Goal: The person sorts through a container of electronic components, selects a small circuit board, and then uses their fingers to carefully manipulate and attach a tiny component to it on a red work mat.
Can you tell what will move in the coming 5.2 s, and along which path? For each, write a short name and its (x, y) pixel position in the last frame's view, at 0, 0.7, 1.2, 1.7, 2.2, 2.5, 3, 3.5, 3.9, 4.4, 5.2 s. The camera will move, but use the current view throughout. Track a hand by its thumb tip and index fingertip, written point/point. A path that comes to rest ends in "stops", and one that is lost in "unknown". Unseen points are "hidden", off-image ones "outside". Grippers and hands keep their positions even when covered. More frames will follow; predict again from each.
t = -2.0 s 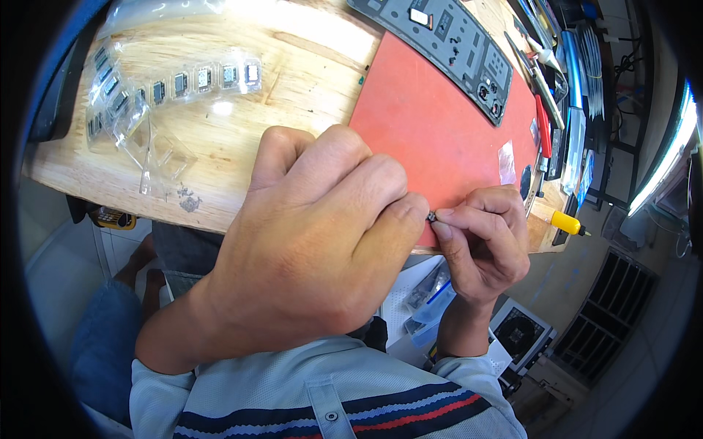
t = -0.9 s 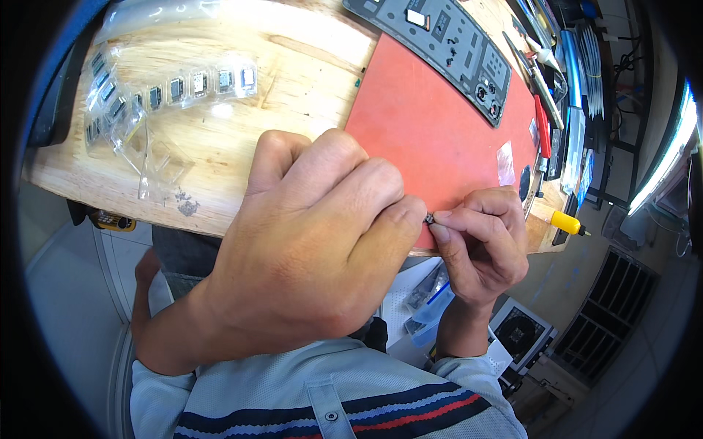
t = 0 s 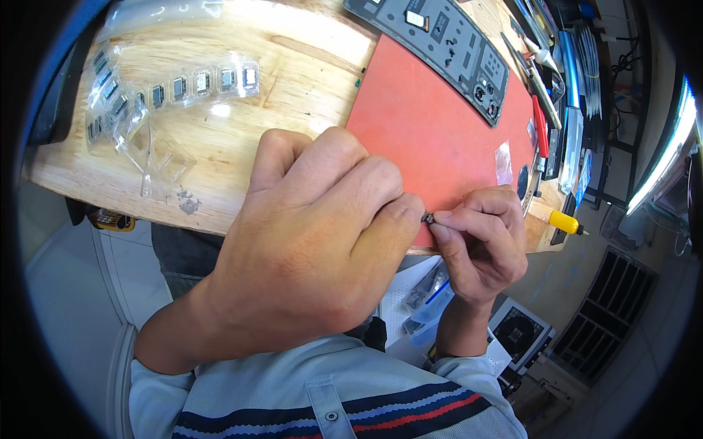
small black circuit board: (424, 218) (423, 210) (423, 204) (416, 205) (420, 207) (424, 209) (426, 209) (425, 210) (426, 211) (427, 210) hidden
tiny silver charging port connector: (429, 218) (430, 218) (458, 202) (454, 203) (450, 211) (445, 214) (439, 210) stops
right hand: (424, 224)/(439, 212) (425, 226)/(437, 211) (451, 212)/(465, 208) (459, 213)/(463, 192) (448, 219)/(458, 201) (439, 217)/(450, 204) (435, 220)/(451, 198) (432, 217)/(447, 200) stops

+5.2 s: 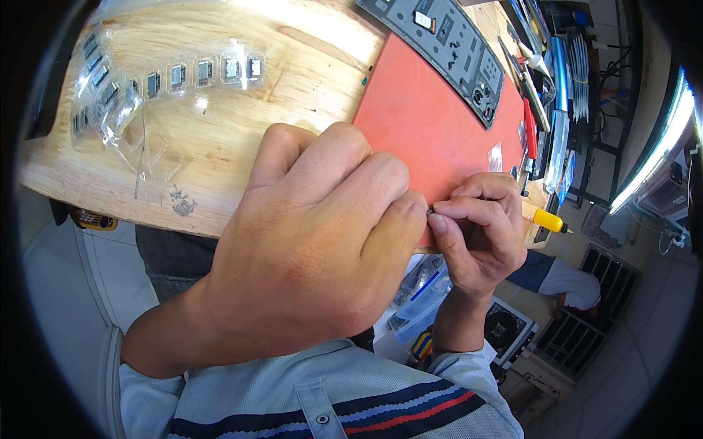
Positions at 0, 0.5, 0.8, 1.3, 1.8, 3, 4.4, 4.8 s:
tiny silver charging port connector: (431, 211) (430, 210) (445, 211) (442, 204) (438, 209) (424, 207) stops
right hand: (422, 218)/(439, 201) (422, 217)/(438, 202) (439, 214)/(455, 203) (451, 214)/(457, 191) (439, 219)/(450, 197) (417, 214)/(431, 200) stops

